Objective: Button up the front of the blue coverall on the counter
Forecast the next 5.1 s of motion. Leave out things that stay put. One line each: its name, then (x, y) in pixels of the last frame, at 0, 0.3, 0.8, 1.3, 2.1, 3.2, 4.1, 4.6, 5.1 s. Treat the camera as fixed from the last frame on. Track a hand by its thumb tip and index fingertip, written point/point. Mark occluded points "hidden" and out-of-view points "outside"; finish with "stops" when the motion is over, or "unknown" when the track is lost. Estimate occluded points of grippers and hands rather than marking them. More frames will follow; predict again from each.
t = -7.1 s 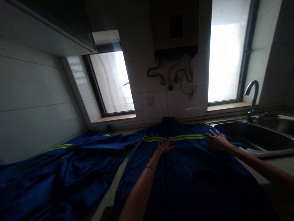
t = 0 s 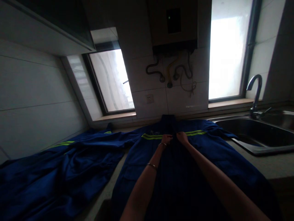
left hand: (174, 139)/(173, 137) (170, 137)/(170, 136) stops
right hand: (178, 136)/(176, 136) (176, 135)/(175, 136) (170, 138)/(173, 139) (172, 137)/(174, 138) (173, 137)/(172, 134) (176, 137)/(173, 134) (175, 135)/(173, 133) (173, 137)/(173, 134) (174, 134)/(171, 130)

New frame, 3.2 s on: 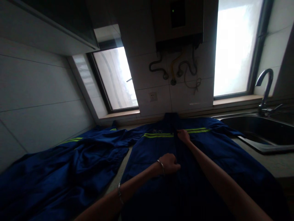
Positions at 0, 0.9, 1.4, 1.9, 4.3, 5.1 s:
left hand: (179, 166)/(175, 170) (169, 135)/(168, 135) unknown

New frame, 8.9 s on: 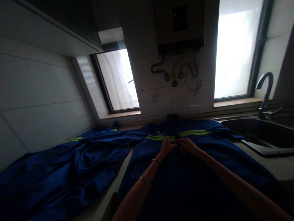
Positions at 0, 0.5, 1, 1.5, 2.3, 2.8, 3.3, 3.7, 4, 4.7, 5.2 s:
left hand: (176, 144)/(177, 146) (176, 144)/(177, 143) (178, 145)/(174, 138) (176, 145)/(173, 140) (175, 143)/(174, 141) (176, 144)/(172, 140) (177, 143)/(175, 140) (172, 140)/(172, 138) (173, 145)/(172, 137) (173, 147)/(170, 140) (173, 147)/(170, 140)
right hand: (178, 143)/(175, 142) (179, 144)/(176, 141) (180, 143)/(176, 141) (180, 142)/(176, 140) (180, 142)/(178, 142) (180, 143)/(178, 142) (179, 143)/(177, 142) (186, 134)/(183, 133) (179, 135)/(177, 131) (180, 130)/(179, 128) (182, 171)/(184, 170)

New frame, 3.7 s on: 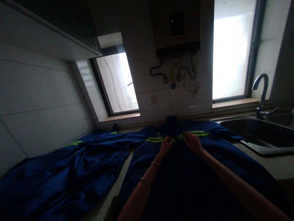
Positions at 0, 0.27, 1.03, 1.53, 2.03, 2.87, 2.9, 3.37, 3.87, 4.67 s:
blue coverall with yellow stripes: (181, 163) (180, 162) (182, 162) (182, 165) (182, 165) (183, 167) stops
left hand: (172, 142)/(172, 140) (173, 147)/(172, 139) stops
right hand: (185, 136)/(183, 134) (179, 137)/(177, 133) (180, 132)/(178, 129) (182, 173)/(184, 172) (180, 169)/(181, 165) (184, 173)/(183, 167) (185, 174)/(183, 168) (185, 174)/(185, 176) (189, 167)/(188, 168) (185, 166)/(180, 160)

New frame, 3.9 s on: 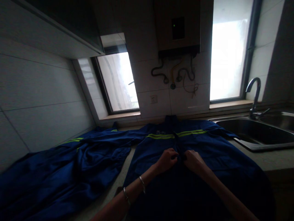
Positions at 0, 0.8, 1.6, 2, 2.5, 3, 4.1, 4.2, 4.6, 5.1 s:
left hand: (176, 159)/(180, 157) (177, 158)/(178, 160) (177, 160)/(176, 154) (179, 160)/(175, 153) (178, 161)/(174, 152) (179, 160)/(175, 151) (176, 156)/(176, 156) (176, 157)/(177, 157) (177, 178)/(180, 176) (184, 190)/(187, 188)
right hand: (187, 160)/(186, 161) (183, 159)/(179, 154) (181, 160)/(177, 157) (182, 160)/(178, 157) (183, 160)/(181, 159) (184, 159)/(181, 159) (190, 194)/(188, 178) (193, 197)/(186, 175) (205, 192)/(197, 187) unknown

